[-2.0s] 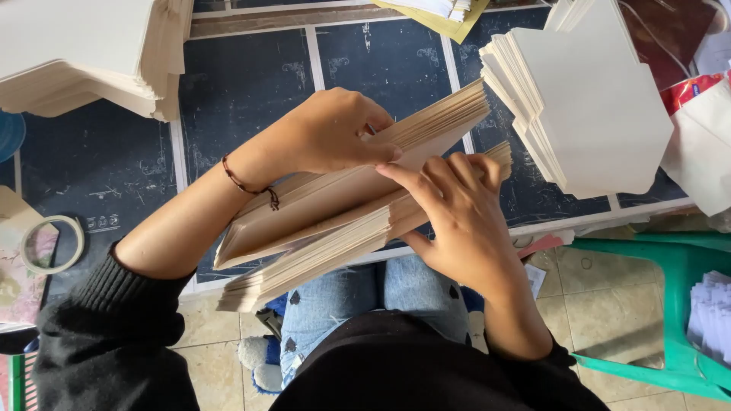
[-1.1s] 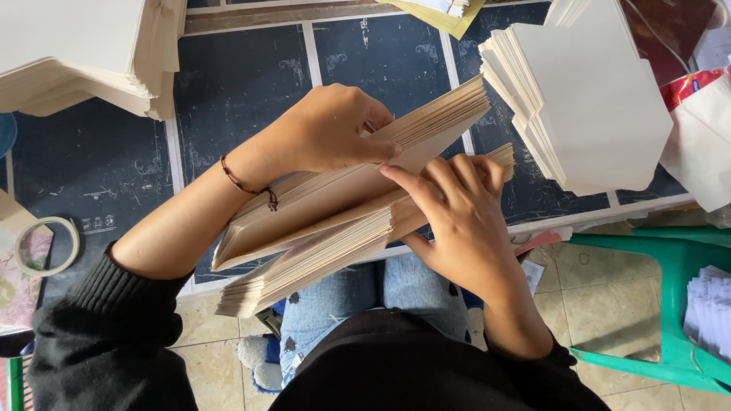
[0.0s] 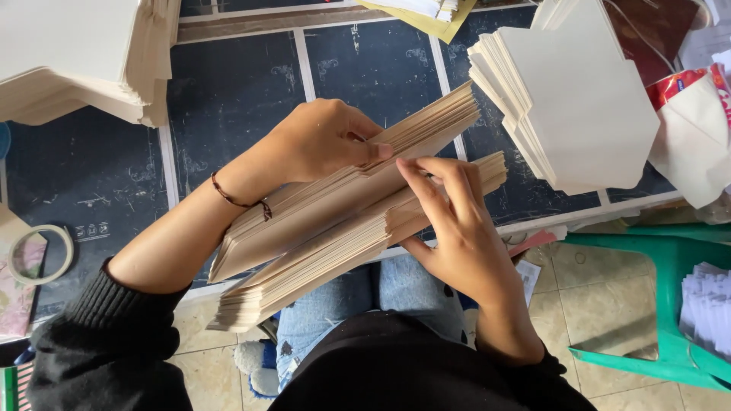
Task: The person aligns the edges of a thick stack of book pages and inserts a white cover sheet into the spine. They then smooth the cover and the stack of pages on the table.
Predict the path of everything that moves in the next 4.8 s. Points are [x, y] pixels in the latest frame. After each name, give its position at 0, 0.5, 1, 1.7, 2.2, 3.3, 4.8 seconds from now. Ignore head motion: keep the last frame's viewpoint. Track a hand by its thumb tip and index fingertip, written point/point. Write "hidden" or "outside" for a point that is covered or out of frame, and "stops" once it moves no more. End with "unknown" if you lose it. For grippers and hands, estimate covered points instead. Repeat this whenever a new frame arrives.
left hand: [391, 149]/[363, 174] [396, 154]/[389, 167] [392, 154]/[387, 158] [395, 156]/[369, 173] [402, 163]/[389, 147] [401, 155]/[390, 169] [401, 145]/[384, 162]
right hand: [403, 223]/[401, 163] [401, 227]/[395, 168] [393, 228]/[406, 187] [384, 235]/[399, 164] [389, 238]/[406, 174] [392, 231]/[380, 172] [404, 231]/[411, 164]

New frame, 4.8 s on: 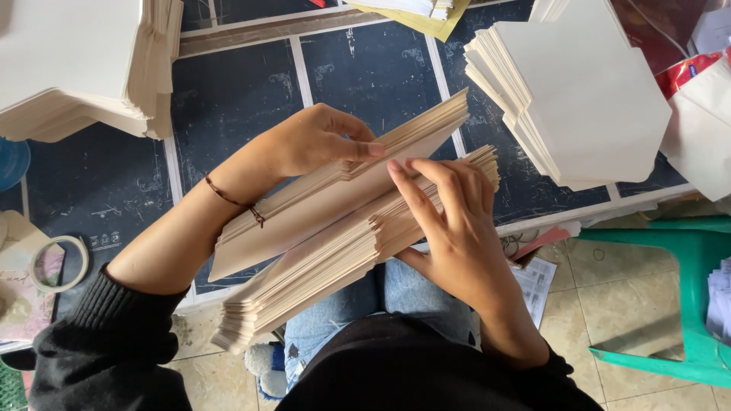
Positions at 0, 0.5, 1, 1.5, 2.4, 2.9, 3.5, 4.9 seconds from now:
thick stack of cream paper sheets: [356, 213] [355, 212] [354, 210] [356, 215] [357, 215] [358, 214] [353, 205] [347, 166]
left hand: [388, 148]/[373, 166] [386, 149]/[379, 164] [382, 138]/[371, 148] [397, 158]/[380, 163] [391, 164]/[374, 163] [386, 143]/[373, 168] [383, 138]/[368, 161] [275, 237]/[206, 167]
right hand: [396, 234]/[394, 167] [390, 238]/[391, 172] [385, 239]/[394, 174] [379, 238]/[397, 161] [394, 235]/[396, 171] [403, 241]/[401, 172] [394, 237]/[399, 185] [415, 210]/[411, 165]

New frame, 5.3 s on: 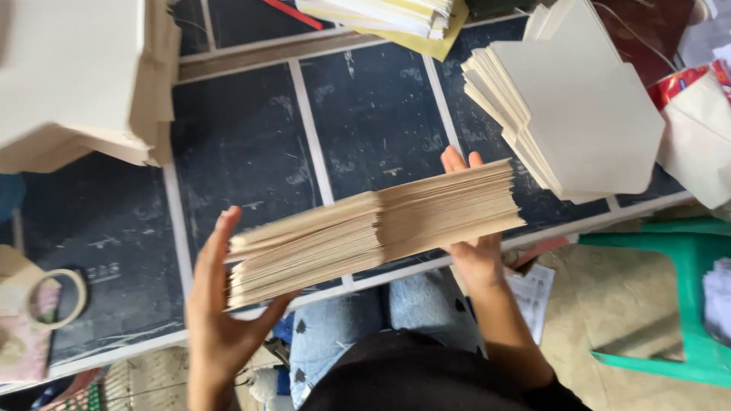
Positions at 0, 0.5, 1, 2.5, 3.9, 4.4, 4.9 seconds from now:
thick stack of cream paper sheets: [375, 231] [404, 270] [390, 241] [398, 246] [389, 202] [390, 195] [390, 209]
left hand: [295, 288]/[227, 216] [335, 338]/[270, 240] [332, 301]/[271, 216] [345, 284]/[252, 197] [313, 284]/[273, 160] [455, 181]/[408, 145] [471, 201]/[420, 174]
right hand: [451, 240]/[481, 158] [492, 231]/[473, 181] [459, 247]/[479, 191] [453, 291]/[491, 254] [454, 221]/[471, 188] [452, 212]/[465, 196] [453, 227]/[468, 214]

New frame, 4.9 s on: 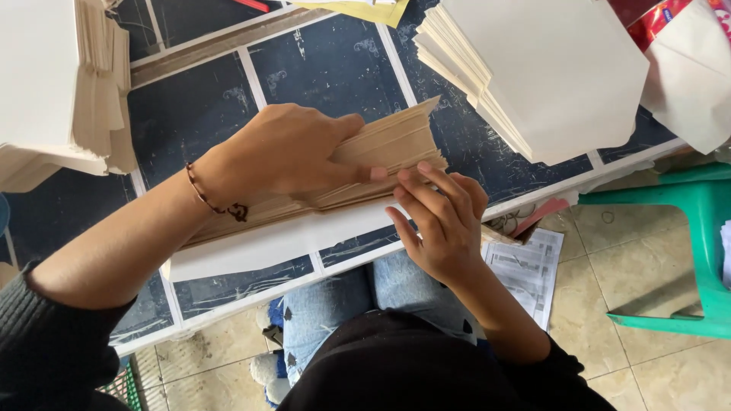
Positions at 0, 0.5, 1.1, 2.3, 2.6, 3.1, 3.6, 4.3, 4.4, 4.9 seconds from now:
thick stack of cream paper sheets: [314, 194] [314, 198] [316, 206] [315, 210] [313, 209] [313, 212] [311, 215] [319, 226] stops
left hand: [388, 179]/[349, 155] [384, 174]/[353, 152] [388, 182]/[350, 156] [392, 191]/[347, 173] [391, 184]/[343, 170] [395, 177]/[335, 179] [390, 173]/[333, 177] [390, 176]/[333, 177] [388, 176]/[334, 178] [395, 197]/[357, 159]
right hand: [386, 206]/[393, 192] [375, 223]/[390, 177] [425, 178]/[420, 165] [404, 204]/[414, 180] [385, 239]/[402, 180] [383, 235]/[394, 180] [384, 225]/[397, 183] [384, 224]/[390, 179] [380, 219]/[397, 188] [389, 223]/[404, 197]

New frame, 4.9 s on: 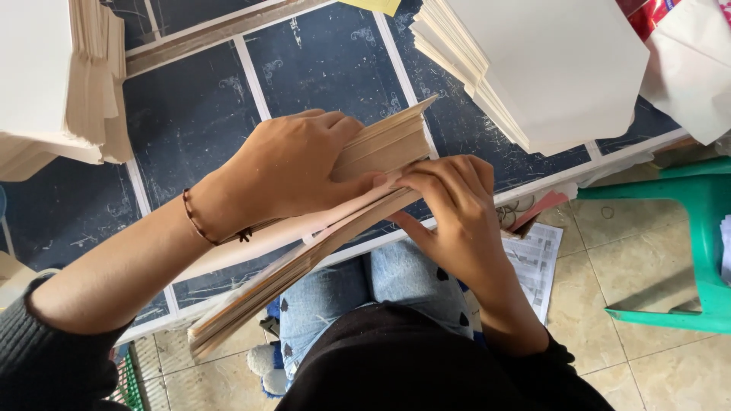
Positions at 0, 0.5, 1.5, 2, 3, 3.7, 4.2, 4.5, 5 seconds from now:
thick stack of cream paper sheets: [315, 215] [310, 211] [302, 203] [300, 202] [309, 211] [306, 220] stops
left hand: [388, 182]/[351, 145] [378, 152]/[335, 156] [369, 153]/[331, 149] [378, 155]/[355, 101] [373, 145]/[364, 147] [363, 148]/[365, 139] [353, 127]/[351, 125] [363, 128]/[354, 130] [364, 123]/[357, 124]
right hand: [382, 209]/[397, 182] [372, 227]/[380, 166] [366, 212]/[371, 161] [372, 215]/[389, 179] [381, 220]/[398, 194] [369, 218]/[383, 166] [369, 216]/[368, 164] [372, 224]/[365, 157] [374, 221]/[369, 165]

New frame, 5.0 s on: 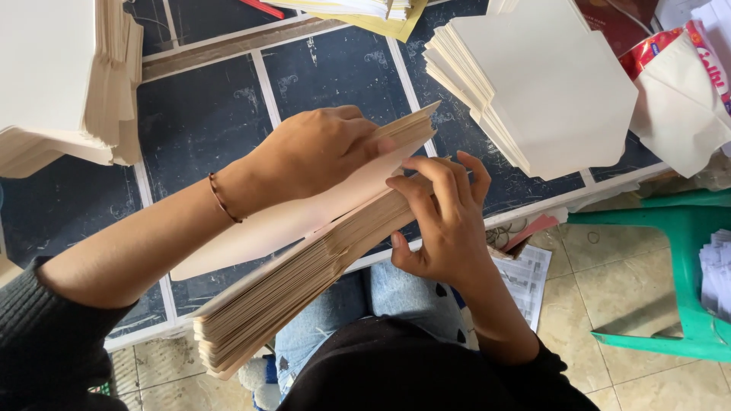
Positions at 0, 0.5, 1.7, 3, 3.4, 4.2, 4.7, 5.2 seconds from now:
thick stack of cream paper sheets: [320, 228] [321, 225] [318, 220] [291, 229] [333, 241] [312, 231] [314, 219] [310, 214]
left hand: [385, 141]/[375, 142] [379, 135]/[373, 149] [395, 158]/[381, 151] [227, 320]/[127, 220] [260, 310]/[153, 210] [238, 278]/[144, 211] [248, 304]/[142, 220] [231, 272]/[126, 236]
right hand: [392, 234]/[388, 181] [384, 230]/[383, 163] [377, 224]/[395, 162] [378, 265]/[405, 159] [404, 196]/[419, 151] [360, 270]/[384, 183] [385, 248]/[420, 201] [399, 253]/[439, 257]

